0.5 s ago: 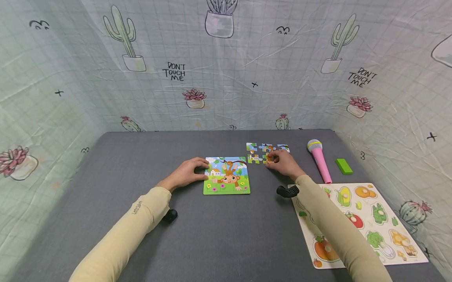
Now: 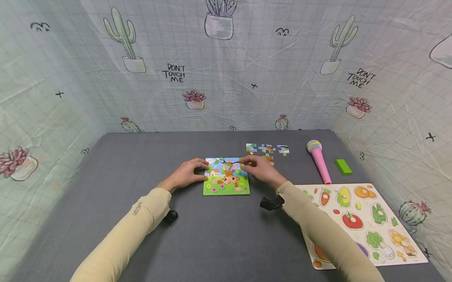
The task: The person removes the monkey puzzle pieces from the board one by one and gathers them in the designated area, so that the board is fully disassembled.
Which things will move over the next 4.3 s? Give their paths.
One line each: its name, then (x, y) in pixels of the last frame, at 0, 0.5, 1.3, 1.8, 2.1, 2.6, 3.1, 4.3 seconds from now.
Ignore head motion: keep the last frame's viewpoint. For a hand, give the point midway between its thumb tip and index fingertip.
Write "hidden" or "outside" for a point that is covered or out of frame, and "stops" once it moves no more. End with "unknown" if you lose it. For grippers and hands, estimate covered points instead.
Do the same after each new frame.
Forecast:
blue and green edge puzzle piece: (241, 175) (239, 174) (239, 174) (239, 174) (239, 174) (239, 173) (239, 173) (269, 164)
right hand: (240, 165) (233, 176) (232, 178) (232, 178) (231, 178) (231, 178) (230, 176) (262, 165)

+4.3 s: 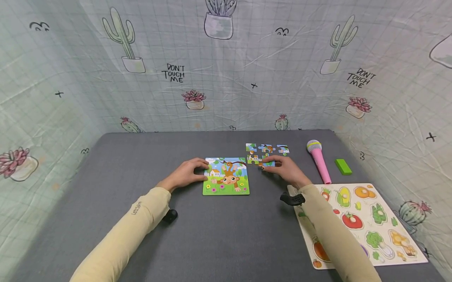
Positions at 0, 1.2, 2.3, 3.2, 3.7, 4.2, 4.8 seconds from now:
blue and green edge puzzle piece: (268, 164) (285, 161) stops
right hand: (262, 165) (284, 161) (287, 161) (225, 174) (210, 187) stops

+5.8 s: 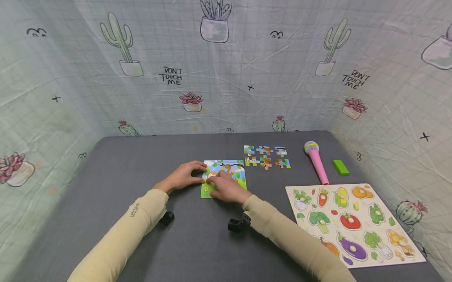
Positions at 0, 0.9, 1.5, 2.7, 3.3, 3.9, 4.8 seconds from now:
yellow flower corner puzzle piece: (208, 190) (207, 188) (229, 176) (253, 175) (253, 174) (252, 174) hidden
right hand: (206, 189) (206, 188) (227, 175) (253, 174) (252, 174) (252, 176) (234, 176)

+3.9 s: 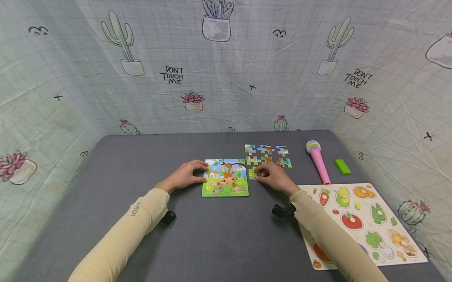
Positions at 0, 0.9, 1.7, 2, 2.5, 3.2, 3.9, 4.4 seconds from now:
right hand: (254, 176) (235, 175) (225, 182) (223, 185) (222, 188) (222, 188) (222, 189) (229, 178)

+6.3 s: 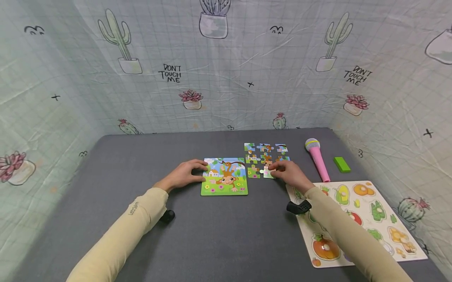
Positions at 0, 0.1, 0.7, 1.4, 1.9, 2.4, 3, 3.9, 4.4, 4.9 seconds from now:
right hand: (268, 172) (268, 171) (270, 170) (268, 172) (268, 175) (265, 170) (234, 179) (231, 187) stops

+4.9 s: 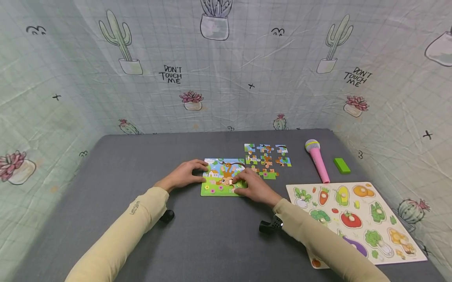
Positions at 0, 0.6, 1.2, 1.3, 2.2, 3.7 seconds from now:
green grass corner puzzle piece: (239, 186) (238, 186) (241, 180) (246, 175) (287, 167) (286, 174)
right hand: (232, 188) (232, 185) (238, 179) (242, 176) (286, 166) (285, 176)

